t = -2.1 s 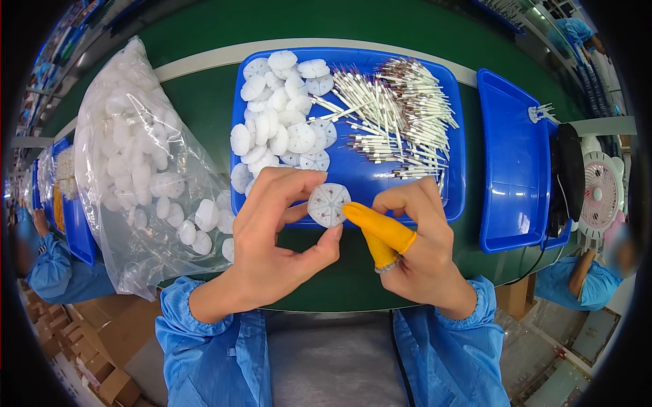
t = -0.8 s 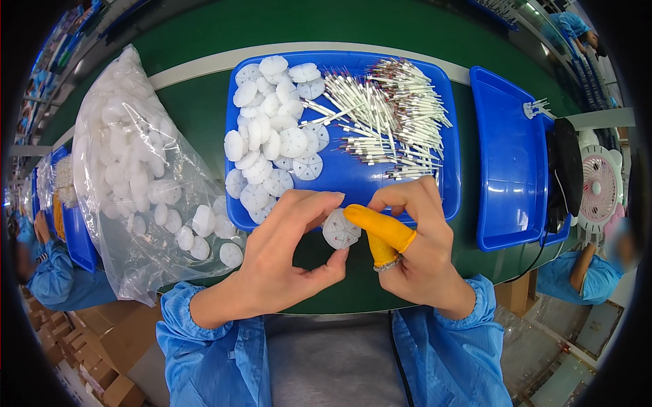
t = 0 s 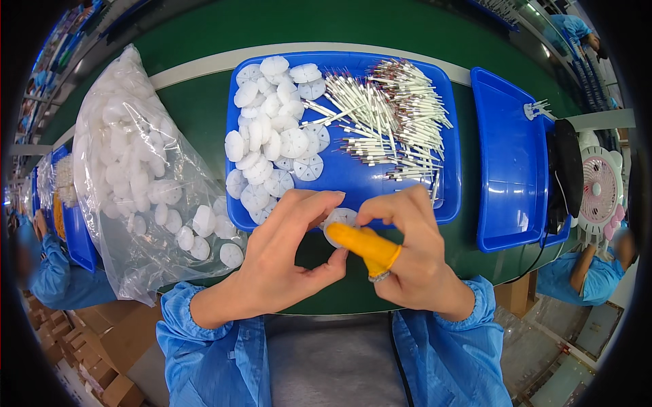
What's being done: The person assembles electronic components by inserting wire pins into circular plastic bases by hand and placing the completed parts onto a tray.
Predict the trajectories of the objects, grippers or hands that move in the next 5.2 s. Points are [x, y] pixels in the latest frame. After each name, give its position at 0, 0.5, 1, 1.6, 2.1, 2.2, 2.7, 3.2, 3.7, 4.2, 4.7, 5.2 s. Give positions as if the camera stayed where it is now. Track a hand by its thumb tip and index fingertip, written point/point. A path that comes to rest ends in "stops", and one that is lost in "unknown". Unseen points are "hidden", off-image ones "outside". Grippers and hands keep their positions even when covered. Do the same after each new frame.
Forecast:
round white plastic base: [341, 226] [343, 227] [333, 218] [341, 214] [378, 198] [405, 185] [517, 108] [522, 106] stops
round white plastic base: hidden hidden hidden hidden hidden hidden [309, 173] [313, 183] [316, 190] [312, 193] [325, 203] [324, 214]
white sleeved wire pin: hidden hidden hidden hidden hidden hidden hidden hidden [350, 202] [343, 211] [342, 209] [334, 220]
left hand: [337, 251]/[342, 196] [339, 251]/[341, 195] [331, 241]/[326, 181] [325, 248]/[320, 173] [296, 188]/[312, 162] [289, 183]/[310, 158] [296, 185]/[301, 168] [309, 194]/[309, 179] [313, 198]/[312, 180] [314, 199]/[316, 189] [323, 212]/[318, 199] [319, 225]/[317, 211]
right hand: [381, 255]/[343, 231] [378, 262]/[355, 237] [382, 267]/[367, 242] [362, 240]/[368, 209] [383, 204]/[386, 187] [412, 190]/[417, 175] [528, 105]/[530, 101] [433, 196]/[430, 184] [367, 225]/[357, 202] [369, 242]/[363, 224] [367, 239]/[351, 206] [355, 254]/[363, 244]

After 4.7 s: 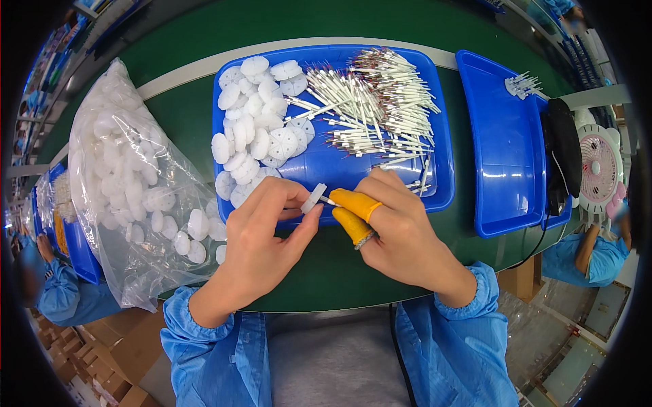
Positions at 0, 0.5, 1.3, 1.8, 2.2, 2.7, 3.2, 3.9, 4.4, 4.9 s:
white sleeved wire pin: [332, 202] [325, 215] [335, 223] hidden hidden hidden [335, 220] hidden hidden hidden
white sleeved wire pin: hidden hidden [343, 205] [336, 203] [325, 211] [327, 218] [328, 226] hidden hidden hidden
white sleeved wire pin: hidden hidden hidden hidden hidden hidden hidden [335, 202] [325, 212] [330, 213]
left hand: [313, 207]/[306, 194] [309, 220]/[306, 206] [311, 208]/[310, 193] [314, 211]/[305, 197] [309, 215]/[305, 201] [310, 218]/[310, 202] [309, 205]/[308, 192] [312, 211]/[303, 198] [309, 217]/[305, 203] [301, 203]/[300, 187]
right hand: [361, 231]/[341, 199] [349, 248]/[355, 237] [367, 227]/[351, 200] [366, 230]/[348, 204] [350, 242]/[340, 220] [345, 219]/[331, 200] [395, 176]/[388, 157] [364, 223]/[349, 201] [350, 242]/[340, 221] [376, 194]/[372, 179]

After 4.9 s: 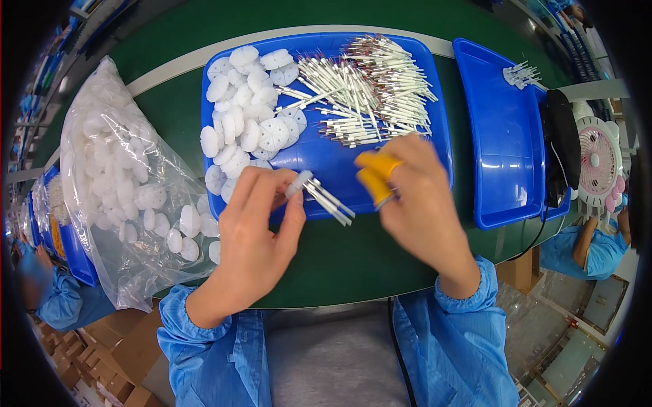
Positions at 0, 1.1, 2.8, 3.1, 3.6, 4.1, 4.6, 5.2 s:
round white plastic base: [298, 184] [309, 191] [305, 189] [301, 186] [306, 191] [307, 197] stops
white sleeved wire pin: hidden hidden [321, 203] [327, 190] [318, 200] hidden hidden hidden
left hand: [296, 196]/[294, 180] [309, 205]/[298, 192] [301, 196]/[294, 183] [302, 198]/[293, 184] [304, 206]/[297, 194] [298, 214]/[298, 202] [315, 222]/[297, 172] [316, 223]/[299, 169]
right hand: [373, 186]/[369, 171] [358, 222]/[347, 204] [366, 223]/[336, 196] [366, 218]/[338, 191] [346, 228]/[329, 205] [343, 229]/[328, 209] [353, 228]/[325, 206] [364, 245]/[336, 212]

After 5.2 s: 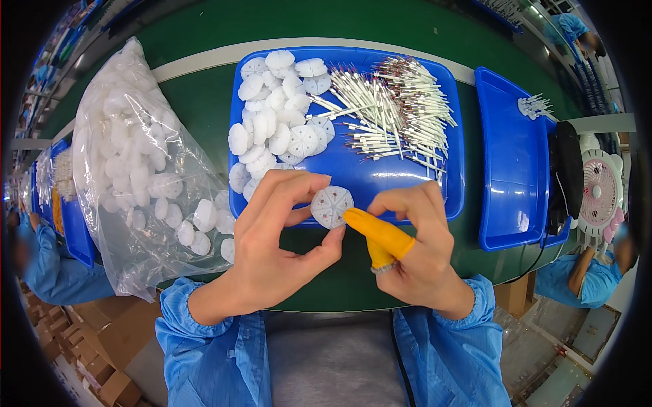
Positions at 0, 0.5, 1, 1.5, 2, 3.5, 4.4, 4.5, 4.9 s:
round white plastic base: [331, 207] [334, 211] [341, 220] [339, 217] [343, 221] [337, 209] [470, 145] [500, 123] [513, 103]
left hand: [333, 231]/[326, 177] [335, 234]/[331, 180] [339, 240]/[343, 189] [339, 238]/[341, 186] [339, 242]/[346, 189] [340, 238]/[330, 176] [308, 151]/[320, 118] [311, 153]/[317, 121] [294, 182]/[301, 166]
right hand: [377, 256]/[356, 222] [383, 252]/[368, 219] [381, 252]/[367, 220] [388, 247]/[378, 224] [378, 251]/[354, 226] [376, 238]/[369, 212] [481, 140]/[484, 131] [515, 125]/[516, 119] [524, 98]/[527, 95]

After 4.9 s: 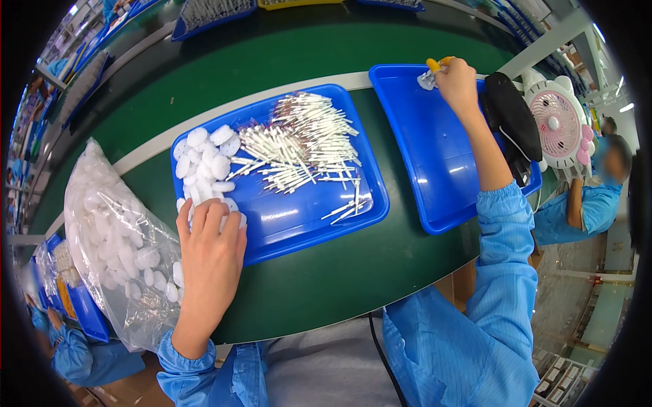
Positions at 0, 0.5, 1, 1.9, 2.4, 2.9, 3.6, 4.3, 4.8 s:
round white plastic base: [237, 221] [241, 227] [256, 230] [262, 238] [266, 244] [252, 231] [260, 236] [264, 243] [257, 234]
white sleeved wire pin: hidden hidden [298, 224] [283, 236] [278, 248] [279, 241] [284, 245] stops
white sleeved wire pin: hidden hidden [299, 196] [299, 196] [299, 196] [290, 214] [278, 240] [274, 245] [278, 247]
left hand: [237, 232]/[236, 218] [238, 237]/[236, 225] [255, 230]/[257, 221] [264, 244]/[256, 236] [268, 255]/[260, 242] [256, 242]/[248, 227] [263, 243]/[257, 228] [265, 252]/[257, 242] [258, 243]/[252, 229]
right hand: [436, 71]/[439, 66] [356, 196]/[349, 189] [322, 239]/[303, 221] [313, 259]/[290, 234] [306, 265]/[286, 248] [306, 223]/[297, 210] [315, 257]/[289, 237] [309, 267]/[295, 253] [315, 202]/[300, 191]

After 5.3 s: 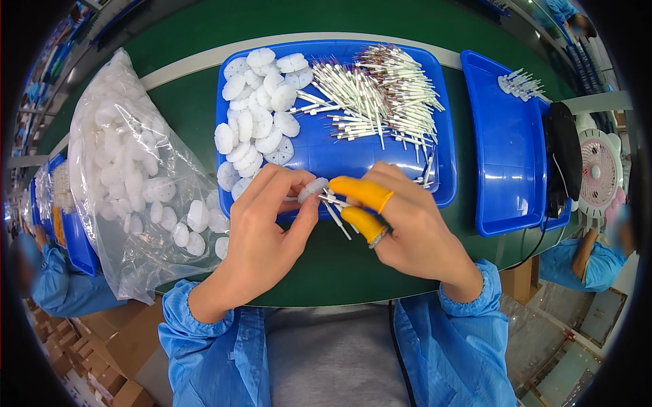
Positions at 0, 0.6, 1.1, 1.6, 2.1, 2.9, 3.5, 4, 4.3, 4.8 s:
round white plastic base: [313, 189] [315, 193] [317, 202] [315, 188] [313, 192] [313, 194] [310, 189] [315, 191] stops
white sleeved wire pin: [339, 202] [335, 200] [327, 204] [332, 217] hidden hidden hidden hidden hidden hidden
white sleeved wire pin: hidden hidden hidden hidden hidden hidden hidden [359, 175] [334, 209] [330, 198]
left hand: [313, 197]/[312, 179] [319, 205]/[309, 192] [314, 216]/[313, 199] [308, 198]/[307, 183] [312, 199]/[311, 184] [313, 206]/[307, 194] [307, 204]/[305, 187] [310, 200]/[304, 188] [311, 204]/[304, 194] [315, 205]/[303, 194]
right hand: [366, 226]/[340, 199] [362, 229]/[346, 202] [347, 230]/[337, 211] [378, 153]/[370, 145] [362, 231]/[341, 210] [351, 233]/[342, 214] [351, 195]/[346, 178] [386, 191]/[379, 169] [367, 229]/[347, 203] [363, 227]/[350, 205]

